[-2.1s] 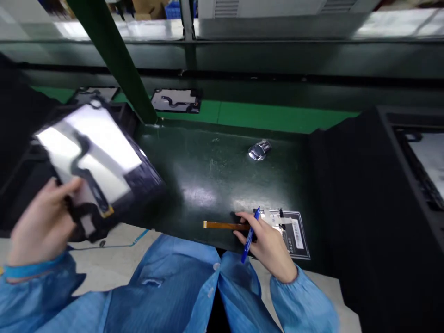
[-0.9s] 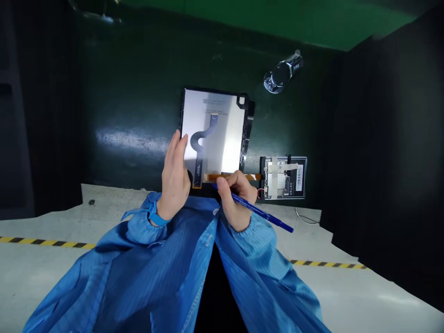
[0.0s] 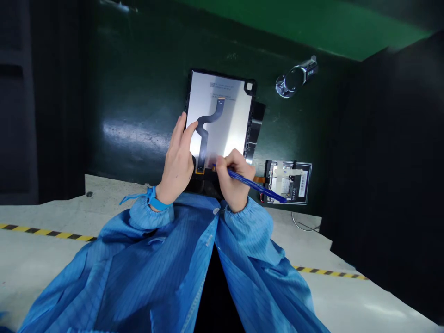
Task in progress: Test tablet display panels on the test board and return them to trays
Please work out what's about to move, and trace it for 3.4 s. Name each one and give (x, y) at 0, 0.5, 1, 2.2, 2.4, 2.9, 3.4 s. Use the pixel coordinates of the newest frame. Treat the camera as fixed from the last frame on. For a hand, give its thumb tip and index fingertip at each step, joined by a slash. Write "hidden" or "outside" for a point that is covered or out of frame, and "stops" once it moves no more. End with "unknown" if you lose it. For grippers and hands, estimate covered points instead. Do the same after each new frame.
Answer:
tablet display panel with silver back: (219, 128) (215, 132) (230, 126) stops
blue pen: (255, 186) (270, 191) (304, 203) (294, 202) (292, 202) (297, 204) (293, 200)
orange flex cable: (255, 179) (232, 174) (259, 176) (257, 174) (256, 174) (256, 176) (257, 171)
left hand: (188, 147)/(199, 122) (235, 109)/(223, 106) (268, 139)/(243, 156) (247, 168)/(245, 174) (246, 168)/(247, 176) (244, 172)/(249, 181) (211, 144)/(207, 138)
right hand: (220, 158)/(227, 174) (248, 177)/(257, 177) (276, 177)/(291, 183) (265, 174)/(278, 180) (262, 174)/(276, 181) (262, 177)/(280, 187) (265, 170)/(280, 179)

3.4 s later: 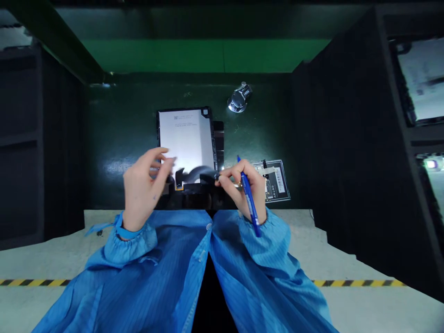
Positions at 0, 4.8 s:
tablet display panel with silver back: (186, 148) (234, 194)
blue pen: (249, 196) (359, 190)
left hand: (176, 164)/(175, 160) (197, 201)/(205, 195)
right hand: (221, 176)/(236, 181) (283, 139)/(302, 169)

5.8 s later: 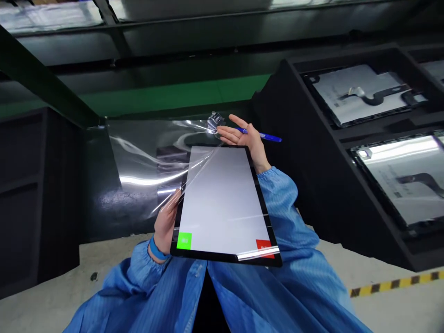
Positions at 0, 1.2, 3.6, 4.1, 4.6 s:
tablet display panel with silver back: (223, 203) (222, 201) (217, 191) (213, 191) (211, 196)
blue pen: (262, 136) (256, 137) (161, 315) (198, 272) (254, 208)
clear protective film: (163, 162) (165, 166) (164, 231) (175, 217) (195, 191)
left hand: (182, 189)/(192, 184) (180, 183)/(192, 182) (185, 209)/(179, 208) (179, 205)/(177, 201) (182, 196)/(185, 190)
right hand: (248, 119)/(230, 116) (239, 124)/(227, 123) outside/(169, 328) unknown

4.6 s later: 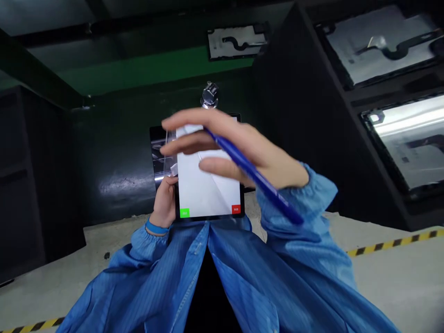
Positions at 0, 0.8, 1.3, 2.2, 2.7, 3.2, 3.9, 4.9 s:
tablet display panel with silver back: (209, 176) (209, 168) (203, 167) (202, 169) (185, 167) (188, 164) (185, 200) (179, 171)
blue pen: (253, 174) (235, 122) (337, 109) (269, 166) (264, 169) (263, 177) (255, 126) (220, 174)
orange flex cable: hidden hidden hidden hidden hidden hidden (238, 151) (207, 163)
clear protective film: (187, 162) (155, 151) (198, 159) (200, 162) (182, 162) (186, 159) hidden hidden
left hand: (179, 177)/(182, 171) (176, 179)/(179, 176) (174, 179)/(176, 175) (169, 178)/(174, 173) (155, 181)/(154, 186) (158, 171)/(166, 173) (160, 177)/(181, 170) (196, 169)/(197, 176)
right hand: (198, 162)/(163, 133) (205, 119)/(186, 73) (302, 53)/(277, 29) (245, 141)/(236, 136) (250, 152)/(245, 154) (234, 162)/(230, 159) (231, 130)/(243, 98) (202, 167)/(210, 163)

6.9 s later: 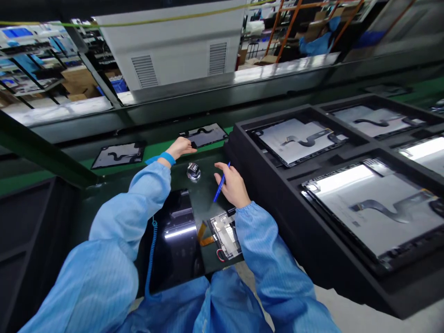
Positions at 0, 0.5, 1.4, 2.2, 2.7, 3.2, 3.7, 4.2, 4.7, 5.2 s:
tablet display panel with silver back: (205, 135) (166, 160) stops
tablet display panel with silver back: (175, 240) (170, 236) (121, 249) (181, 231) (181, 224) stops
blue pen: (221, 184) (216, 235) (243, 237) (229, 251) (223, 254) (216, 258) stops
orange flex cable: (203, 234) (177, 253) (195, 238) (184, 239) (178, 242) (171, 248) stops
left hand: (196, 140)/(196, 140) (169, 274)/(171, 250) (121, 290)/(108, 266) (174, 217)/(179, 217) (174, 217)/(172, 242) (186, 238)/(181, 245) (190, 246)/(187, 251) (189, 243)/(183, 248) (189, 244)/(182, 249) (192, 245)/(186, 249)
right hand: (216, 174)/(213, 166) (199, 245)/(193, 225) (220, 221)/(222, 227) (204, 235)/(207, 235) (199, 237)/(198, 240) (189, 243)/(191, 246) (189, 243)/(192, 246) (187, 246)/(192, 250) stops

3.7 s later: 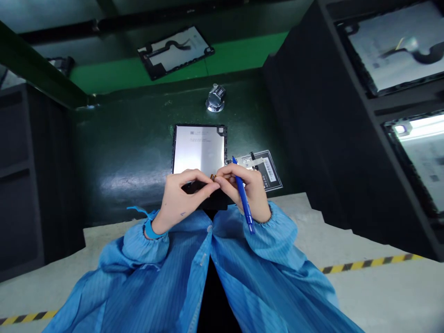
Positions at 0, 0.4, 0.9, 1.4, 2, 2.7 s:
blue pen: (243, 194) (248, 197) (249, 197) (245, 197) (267, 233) (224, 213)
orange flex cable: (216, 178) (218, 179) (218, 180) (217, 179) (204, 177) (195, 181)
left hand: (215, 182)/(211, 186) (216, 178)/(206, 183) (216, 180)/(206, 184) (219, 181)/(209, 185) (199, 165)/(197, 169) (197, 165)/(197, 167)
right hand: (214, 179)/(216, 183) (214, 181)/(218, 186) (215, 181)/(218, 186) (214, 183)/(214, 186) (221, 195)/(226, 200) (198, 189)/(204, 202)

